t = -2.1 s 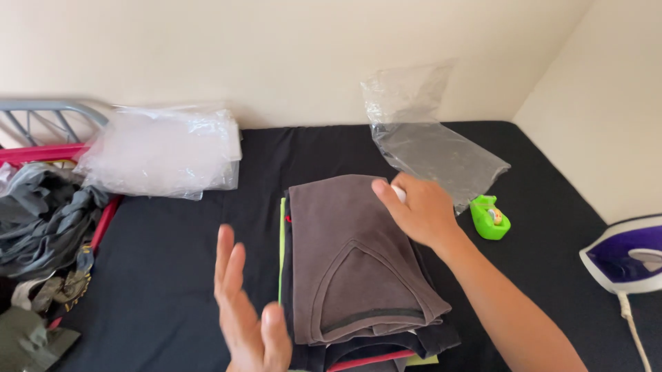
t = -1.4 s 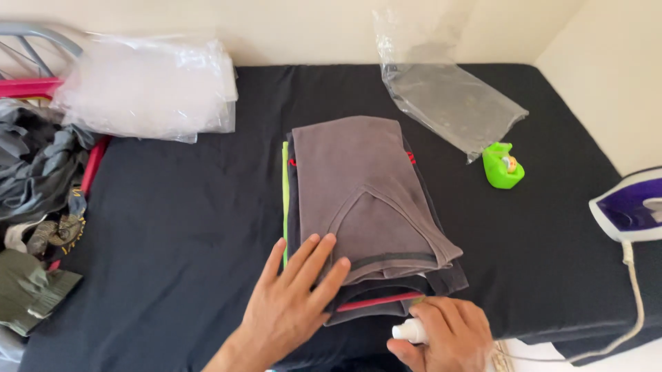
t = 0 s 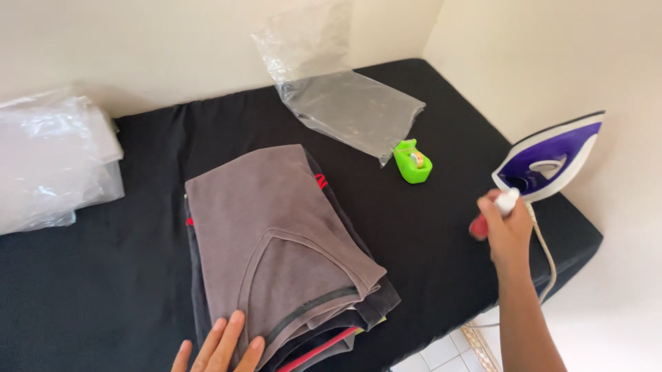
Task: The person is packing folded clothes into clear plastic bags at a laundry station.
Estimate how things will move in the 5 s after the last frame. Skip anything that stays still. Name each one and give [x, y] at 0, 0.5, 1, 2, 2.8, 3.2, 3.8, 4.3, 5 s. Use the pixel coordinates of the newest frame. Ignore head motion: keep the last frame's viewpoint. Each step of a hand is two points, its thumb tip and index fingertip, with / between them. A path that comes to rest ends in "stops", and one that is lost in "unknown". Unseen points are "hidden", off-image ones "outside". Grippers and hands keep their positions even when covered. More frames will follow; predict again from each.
red spray bottle with white nozzle: [492, 215] [493, 169] [474, 169] stops
clear plastic bag: [336, 95] [336, 95] [336, 95] [301, 65] [326, 71] [251, 99] [210, 82] [201, 117] [227, 126]
right hand: [491, 203]/[487, 198] [468, 176]/[484, 166] [460, 197]/[499, 180] [359, 87]/[360, 83] outside [277, 90]/[285, 49] [196, 112]/[207, 106] [222, 70]/[227, 76] [284, 84]/[290, 84]

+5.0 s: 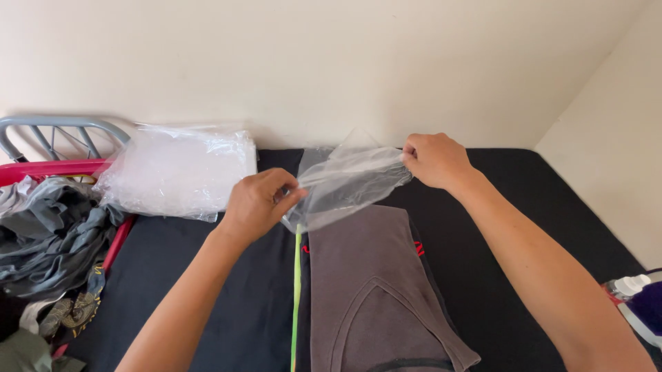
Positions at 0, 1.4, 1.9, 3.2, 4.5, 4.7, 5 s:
clear plastic bag: [346, 181] [352, 196] [343, 198] [342, 197] [352, 167] [350, 170] [348, 174]
left hand: [303, 188]/[289, 187] [303, 212]/[301, 222] [235, 232]/[247, 228] [309, 224]/[277, 221] [308, 200]/[294, 208] [307, 207]/[301, 220] [307, 213]/[312, 231]
right hand: [406, 156]/[411, 156] [318, 234]/[321, 229] [324, 242]/[333, 232] [377, 171]/[378, 172] [406, 190]/[409, 188] [403, 204]/[404, 202] [400, 210]/[392, 214]

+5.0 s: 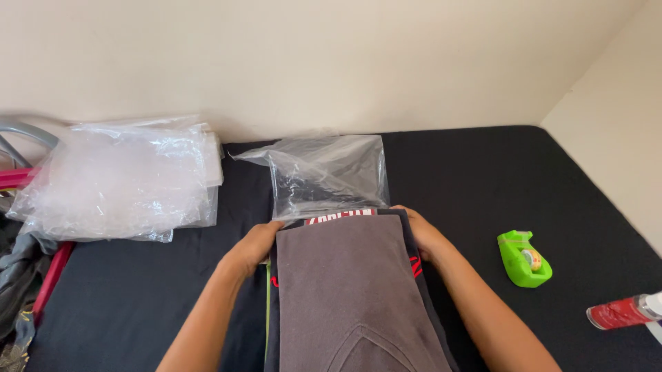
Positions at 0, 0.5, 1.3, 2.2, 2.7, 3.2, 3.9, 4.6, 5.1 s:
clear plastic bag: [327, 174] [330, 177] [324, 185] [328, 179] [326, 183] [326, 183] [325, 182] [335, 180] [327, 160]
stack of folded clothes with gray-brown top: [352, 312] [358, 315] [359, 319] [361, 318] [360, 318] stops
left hand: [281, 222]/[288, 242] [278, 224]/[282, 226] [273, 249]/[265, 244] [271, 252]/[263, 253] [272, 252]/[268, 258] [267, 254]/[259, 255] [275, 247]/[270, 249] [282, 223]/[276, 228] [279, 185]/[268, 186]
right hand: [390, 214]/[381, 217] [395, 222]/[388, 217] [396, 237]/[388, 229] [402, 259]/[396, 233] [408, 239]/[397, 232] [413, 251]/[408, 233] [403, 241]/[405, 231] [401, 233]/[401, 222] [399, 184]/[402, 182]

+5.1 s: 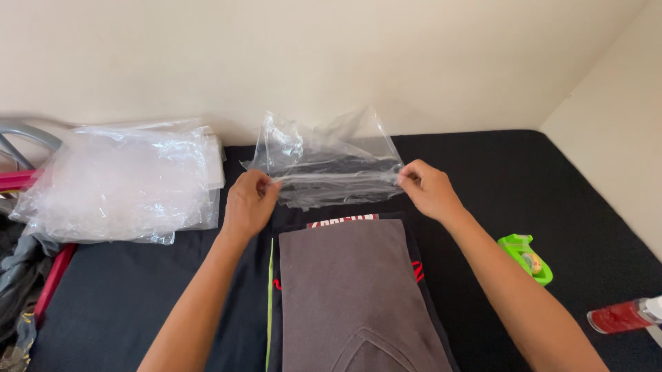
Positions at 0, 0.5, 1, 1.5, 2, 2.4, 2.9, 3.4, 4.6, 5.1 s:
clear plastic bag: [326, 160] [318, 168] [320, 169] [328, 181] [324, 183] [322, 181] [323, 174] [323, 184] stops
left hand: [279, 185]/[267, 185] [260, 170]/[263, 179] [263, 168]/[257, 178] [294, 208]/[281, 222] [284, 232]/[284, 241] [270, 259]/[276, 248] [282, 252]/[277, 254] [288, 246]/[278, 251] [295, 239]/[274, 258] [282, 263]/[272, 264]
right hand: [397, 185]/[400, 182] [383, 199]/[385, 184] [404, 168]/[397, 168] [394, 217]/[405, 209] [396, 232]/[400, 243] [402, 234]/[391, 243] [396, 248]/[404, 247] [393, 241]/[396, 252] [390, 244]/[403, 253] [411, 258]/[407, 249]

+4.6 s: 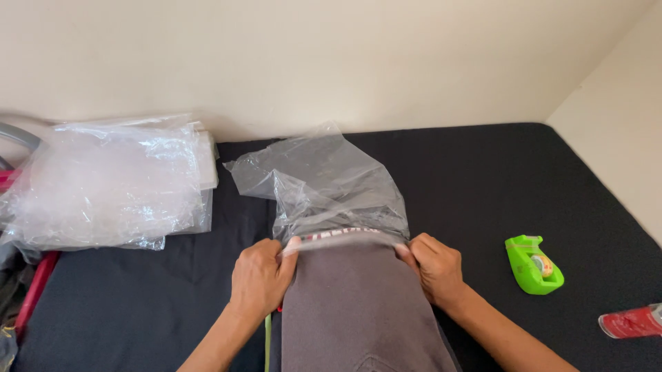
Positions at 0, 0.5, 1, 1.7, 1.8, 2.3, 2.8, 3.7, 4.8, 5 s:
clear plastic bag: [329, 188] [325, 188] [323, 187] [317, 187] [319, 189] [316, 193] [319, 193] [315, 193] [321, 198] [323, 198]
stack of folded clothes with gray-brown top: [357, 322] [357, 319] [351, 307] [346, 304] [348, 306] [348, 308] [356, 307] stops
left hand: [296, 246]/[274, 267] [282, 270]/[272, 272] [274, 273]/[285, 250] [265, 274]/[289, 245] [268, 283]/[284, 255] [283, 284]/[280, 263] [275, 291]/[282, 264] [278, 288]/[267, 285] [290, 275]/[283, 273] [292, 292]/[280, 289]
right hand: [397, 248]/[411, 258] [419, 261]/[415, 253] [401, 265]/[408, 256] [407, 256]/[402, 267] [414, 255]/[405, 269] [411, 282]/[405, 274] [430, 285]/[412, 268] [418, 280]/[419, 276] [405, 280]/[409, 270] [409, 282]/[415, 278]

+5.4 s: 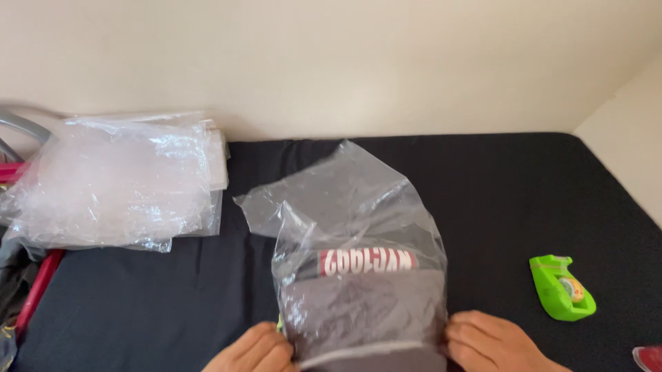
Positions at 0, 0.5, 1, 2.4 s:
clear plastic bag: [350, 227] [339, 225] [342, 221] [345, 214]
left hand: [290, 359]/[284, 358] [267, 313]/[275, 299] [297, 321]/[303, 299] [259, 294]/[263, 287]
right hand: [447, 347]/[449, 341] [445, 301]/[437, 290] [431, 309]/[419, 286] [443, 321]/[435, 302]

